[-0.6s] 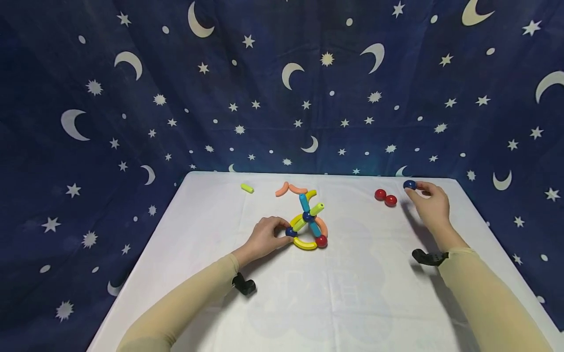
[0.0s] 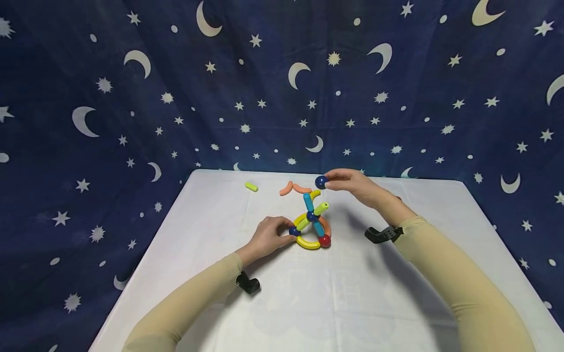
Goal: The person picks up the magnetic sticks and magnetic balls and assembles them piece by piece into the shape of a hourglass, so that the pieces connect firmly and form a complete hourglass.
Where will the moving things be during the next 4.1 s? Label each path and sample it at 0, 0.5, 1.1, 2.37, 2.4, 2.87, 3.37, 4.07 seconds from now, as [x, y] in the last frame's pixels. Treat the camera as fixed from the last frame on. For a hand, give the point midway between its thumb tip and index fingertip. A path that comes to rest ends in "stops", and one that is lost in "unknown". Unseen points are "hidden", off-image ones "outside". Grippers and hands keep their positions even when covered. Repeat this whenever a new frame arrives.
blue magnetic ball: [322, 182] [305, 186] [304, 187] [305, 187] [305, 187] [305, 187] [305, 187] [295, 193]
left hand: [297, 233] [297, 233] [304, 199] [313, 201] [313, 202] [317, 211] stops
right hand: [327, 182] [310, 186] [308, 187] [403, 187] [404, 189] [405, 199] [385, 203] [329, 234]

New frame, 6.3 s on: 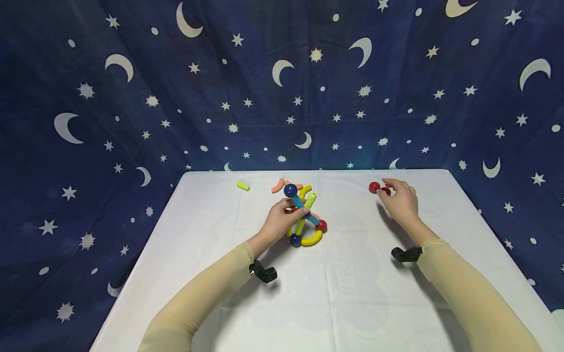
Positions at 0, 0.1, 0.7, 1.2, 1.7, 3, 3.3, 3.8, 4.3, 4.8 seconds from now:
red magnetic ball: [385, 192] [385, 192] [389, 189] [333, 184] [318, 188] stops
right hand: [381, 187] [388, 186] [391, 188] [337, 184] [322, 187] [319, 188] [320, 187] [326, 184] [321, 188] [309, 191]

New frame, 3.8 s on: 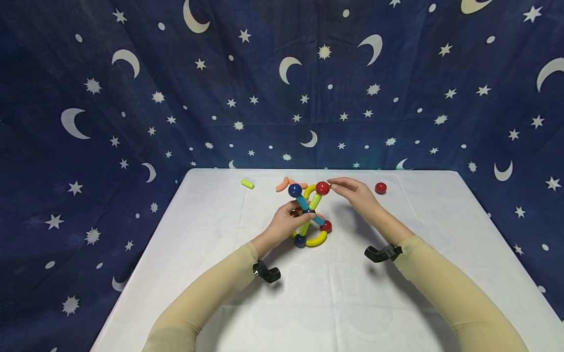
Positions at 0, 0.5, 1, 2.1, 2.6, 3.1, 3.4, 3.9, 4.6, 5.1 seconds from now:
yellow curved magnetic stick: [309, 190] [309, 190] [308, 190] [330, 198] [361, 225] [361, 225] [351, 203] [326, 173] [308, 177] [305, 178]
right hand: [332, 184] [326, 187] [314, 190] [336, 199] [367, 225] [364, 225] [353, 205] [328, 173] [309, 176] [306, 178]

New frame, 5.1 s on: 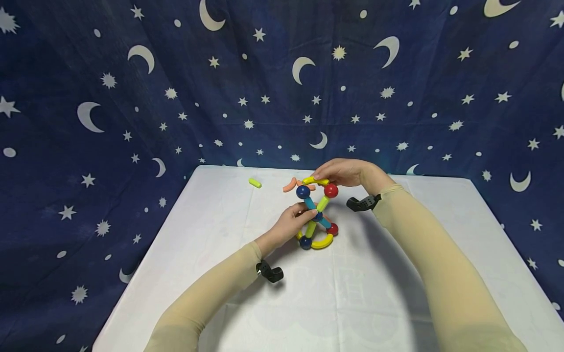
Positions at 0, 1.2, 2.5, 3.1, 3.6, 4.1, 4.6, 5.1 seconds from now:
blue magnetic ball: [303, 193] [301, 193] [299, 194] [300, 193] [300, 192] [300, 192] [311, 183] [333, 184]
red magnetic ball: [330, 191] [331, 190] [335, 192] [335, 191] [336, 192] [335, 192] [332, 205] [332, 211]
yellow curved magnetic stick: [316, 180] [316, 182] [317, 186] [317, 185] [318, 185] [318, 185] [328, 188] [342, 195]
left hand: [320, 210] [320, 210] [325, 211] [325, 210] [319, 222] [311, 242] [297, 227] [306, 215]
right hand: [315, 180] [314, 181] [319, 183] [320, 184] [320, 184] [321, 184] [332, 192] [344, 201]

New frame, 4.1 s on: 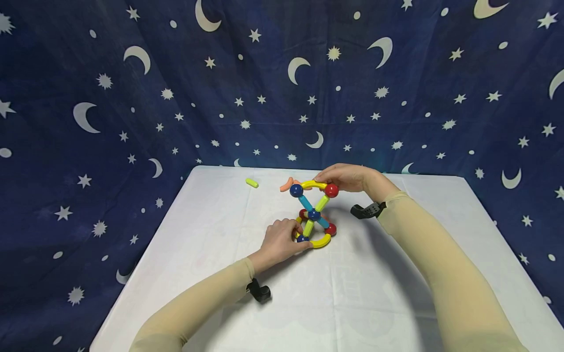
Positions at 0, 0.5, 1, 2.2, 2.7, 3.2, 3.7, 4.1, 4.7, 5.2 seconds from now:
blue magnetic ball: [296, 191] [307, 182] [329, 183] [330, 183] [330, 183] [330, 183] [330, 183] [330, 183] [324, 183] [308, 190]
red magnetic ball: [331, 191] [328, 204] [328, 210] [330, 210] [330, 210] [330, 210] [330, 210] [330, 210] [334, 209] [342, 196]
yellow curved magnetic stick: [314, 184] [324, 187] [338, 194] [341, 195] [340, 195] [341, 195] [340, 195] [341, 195] [337, 191] [327, 187]
short lime green magnetic stick: [252, 183] [252, 183] [252, 183] [254, 188] [275, 185] [308, 200] [310, 202] [310, 202] [309, 206] [319, 217]
left hand: [308, 241] [294, 226] [303, 214] [254, 190] [279, 188] [309, 201] [312, 203] [305, 209] [302, 220] [304, 239]
right hand: [317, 183] [328, 191] [339, 199] [341, 199] [342, 199] [342, 199] [342, 199] [343, 199] [340, 194] [330, 185]

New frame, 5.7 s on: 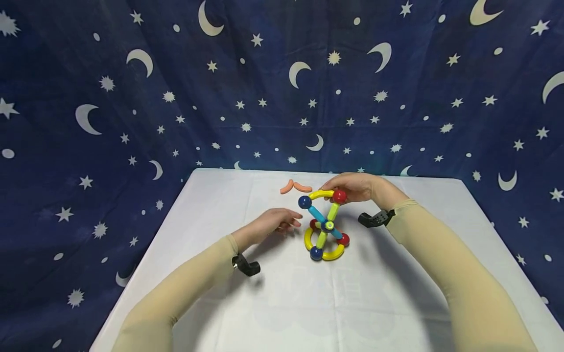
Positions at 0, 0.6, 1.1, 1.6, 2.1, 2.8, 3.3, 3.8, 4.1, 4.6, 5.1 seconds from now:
magnetic stick and ball structure: [327, 227] [327, 227] [329, 227] [329, 227] [322, 217] [317, 214] stops
red magnetic ball: [339, 197] [340, 196] [343, 196] [341, 196] [319, 184] [308, 184] stops
red magnetic ball: [386, 192] [386, 192] [386, 192] [386, 192] [386, 192] [386, 192] [386, 192] [386, 193] [364, 192] [345, 198] [341, 200]
yellow curved magnetic stick: [322, 194] [322, 193] [325, 193] [325, 193] [305, 191] [298, 194] stops
short lime green magnetic stick: [329, 226] [329, 226] [330, 226] [330, 226] [332, 212] [328, 207] stops
left hand: [301, 219] [319, 196] [322, 196] [321, 196] [308, 198] [302, 200] stops
right hand: [324, 191] [324, 190] [357, 204] [346, 239] [335, 217] [342, 199] [392, 189] [388, 194] [368, 193] [346, 200] [341, 202]

